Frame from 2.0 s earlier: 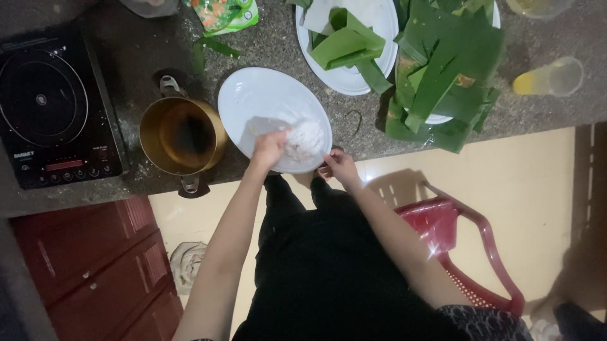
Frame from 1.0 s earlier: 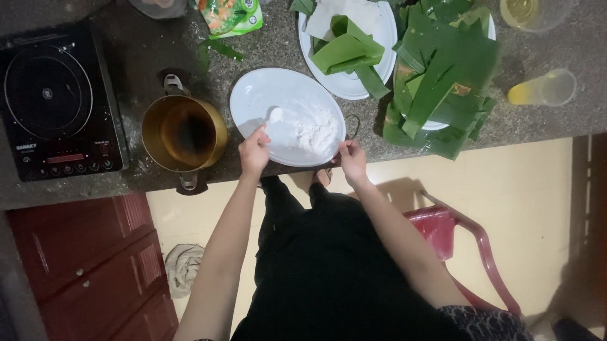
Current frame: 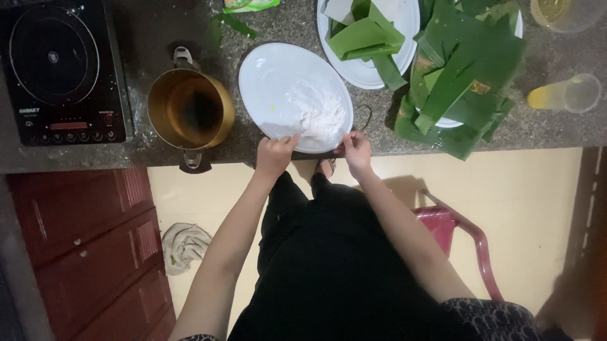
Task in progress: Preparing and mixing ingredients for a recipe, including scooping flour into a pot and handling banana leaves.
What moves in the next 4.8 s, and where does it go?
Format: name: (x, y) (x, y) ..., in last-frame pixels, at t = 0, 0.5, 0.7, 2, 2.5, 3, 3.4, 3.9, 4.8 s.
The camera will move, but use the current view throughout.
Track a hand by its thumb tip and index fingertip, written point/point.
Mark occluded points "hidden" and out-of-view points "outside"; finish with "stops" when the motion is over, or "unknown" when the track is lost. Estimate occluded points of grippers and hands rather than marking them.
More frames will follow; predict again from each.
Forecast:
small white plastic spoon: (305, 131) (316, 143) (303, 142) (316, 119) (311, 121) (283, 113) (277, 124) (309, 132) (307, 134)
left hand: (288, 141)/(297, 136) (294, 154)/(308, 147) (279, 150)/(294, 144) (302, 130)/(309, 123) (300, 127)/(304, 120) (272, 127)/(276, 122) (270, 137)/(272, 129) (296, 137)/(303, 131) (291, 143)/(299, 142)

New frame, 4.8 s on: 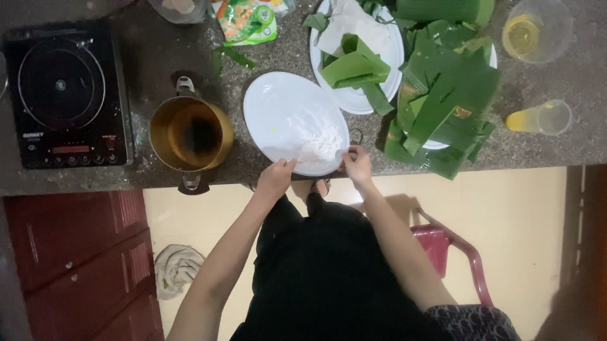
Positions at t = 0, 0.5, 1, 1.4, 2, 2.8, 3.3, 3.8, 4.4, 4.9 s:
white oval plate with flour: (296, 124) (292, 122) (276, 123) (275, 127) (278, 130) (280, 130) (285, 129) stops
small white plastic spoon: (302, 156) (291, 163) (211, 127) (209, 126) (215, 129) (214, 130) (216, 129) (275, 135) (284, 132) (311, 147)
left hand: (286, 164)/(294, 163) (270, 182)/(282, 167) (193, 141)/(198, 145) (195, 132)/(197, 141) (193, 138)/(196, 139) (191, 144)/(196, 151) (191, 143)/(193, 155) (261, 135)/(258, 143) (266, 131)/(267, 137) (303, 148)/(298, 151)
right hand: (346, 154)/(350, 148) (341, 153)/(345, 148) (326, 156)/(332, 151) (328, 160)/(332, 156) (331, 161)/(336, 157) stops

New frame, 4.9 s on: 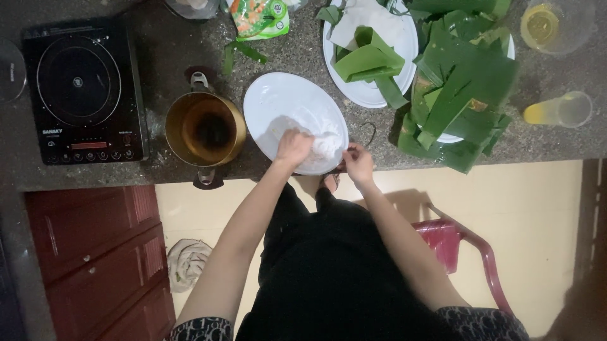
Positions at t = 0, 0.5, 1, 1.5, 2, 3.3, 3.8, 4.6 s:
small white plastic spoon: (321, 139) (301, 141) (291, 108) (288, 103) (304, 110) (300, 142) (288, 133) (296, 141)
left hand: (312, 141)/(307, 144) (295, 141)/(293, 141) (281, 122)/(283, 127) (275, 122)/(278, 124) (285, 127)/(288, 130) (285, 149)/(282, 150) (272, 141)/(271, 148) (274, 150)/(275, 155)

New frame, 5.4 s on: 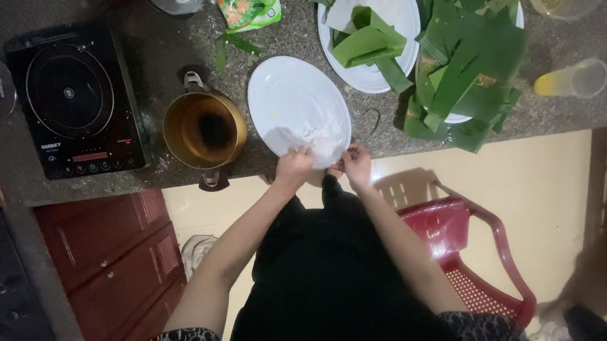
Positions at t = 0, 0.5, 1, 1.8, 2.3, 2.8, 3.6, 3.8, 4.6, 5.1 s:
small white plastic spoon: (318, 148) (307, 145) (256, 128) (221, 135) (225, 130) (288, 131) (295, 134) (295, 147) (290, 148) (295, 146)
left hand: (306, 154)/(305, 157) (295, 153)/(294, 153) (232, 139)/(232, 140) (196, 131)/(201, 136) (203, 130)/(206, 137) (272, 131)/(269, 137) (282, 132)/(279, 139) (285, 146)/(281, 149) (274, 155)/(271, 160) (281, 149)/(279, 154)
right hand: (346, 149)/(348, 145) (348, 150)/(351, 147) (336, 159)/(339, 156) (321, 173)/(325, 172) (325, 164)/(329, 163) (335, 161)/(338, 157) (328, 161)/(332, 155) stops

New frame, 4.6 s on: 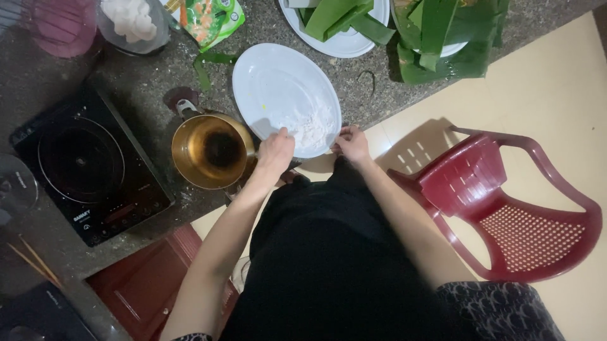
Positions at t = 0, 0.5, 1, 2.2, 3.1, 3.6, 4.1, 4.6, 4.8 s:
white oval plate with flour: (286, 100) (287, 100) (289, 99) (301, 95) stops
small white plastic spoon: (298, 135) (303, 132) (305, 130) (319, 133) (312, 99) (335, 115) (328, 120) (331, 125) (335, 113)
left hand: (286, 148)/(284, 155) (291, 140)/(290, 145) (292, 144)/(292, 150) (318, 143)/(322, 135) (312, 97)/(309, 103) (327, 123)/(325, 131) (323, 129)/(322, 133) (325, 135)/(324, 138) (337, 122)/(337, 125)
right hand: (337, 138)/(340, 131) (337, 138)/(339, 131) (338, 137)/(339, 130) (353, 134)/(353, 127) (359, 131)/(358, 124) stops

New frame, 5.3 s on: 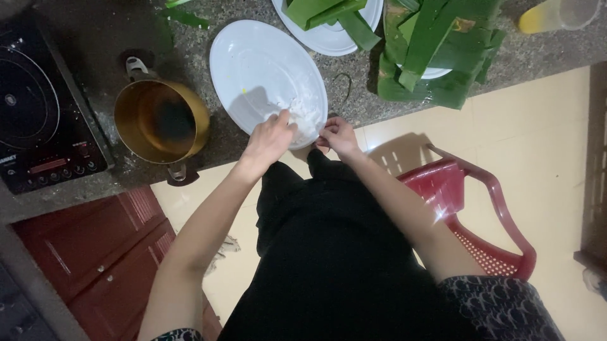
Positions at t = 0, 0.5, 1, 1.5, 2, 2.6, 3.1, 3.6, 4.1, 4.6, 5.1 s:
white oval plate with flour: (268, 84) (271, 85) (272, 85) (274, 85) (274, 83) (270, 82) (265, 81) (259, 80) (262, 80) (253, 73) (254, 68)
small white plastic spoon: (296, 118) (299, 117) (298, 112) (302, 110) (301, 105) (282, 82) (241, 98) (159, 116) (178, 112) (191, 120) (241, 115)
left hand: (290, 127)/(288, 130) (299, 129)/(296, 130) (301, 116)/(291, 118) (295, 126)/(294, 122) (304, 113)/(292, 117) (288, 94)/(280, 97) (217, 117)/(227, 98) (150, 128)/(154, 130) (165, 129)/(169, 133) (184, 137)/(185, 139) (219, 121)/(225, 135)
right hand: (322, 130)/(325, 123) (324, 131)/(327, 124) (326, 130)/(329, 124) (327, 130)/(330, 124) (328, 128)/(330, 121) (327, 126)/(330, 120) (325, 125)/(329, 118) (322, 125)/(327, 118) (321, 127)/(325, 121) (310, 120)/(312, 115) (320, 120)/(322, 115)

